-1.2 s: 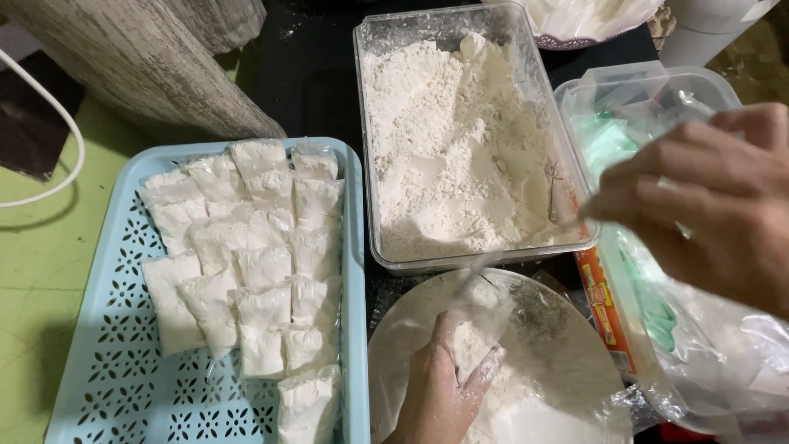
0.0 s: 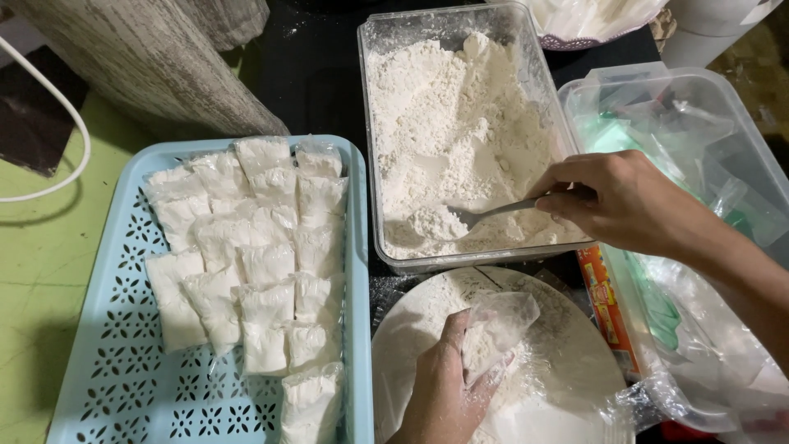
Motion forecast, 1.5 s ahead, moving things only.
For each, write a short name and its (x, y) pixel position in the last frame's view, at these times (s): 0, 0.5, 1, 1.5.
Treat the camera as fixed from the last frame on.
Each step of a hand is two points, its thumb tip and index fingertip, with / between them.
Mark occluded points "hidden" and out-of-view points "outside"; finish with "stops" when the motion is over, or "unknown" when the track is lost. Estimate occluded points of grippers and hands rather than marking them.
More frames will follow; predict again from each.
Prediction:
metal spoon: (487, 213) (496, 218) (561, 227) (567, 272)
right hand: (545, 205)/(533, 201) (553, 211)/(543, 208) (614, 218)/(611, 202) (604, 262)/(601, 245)

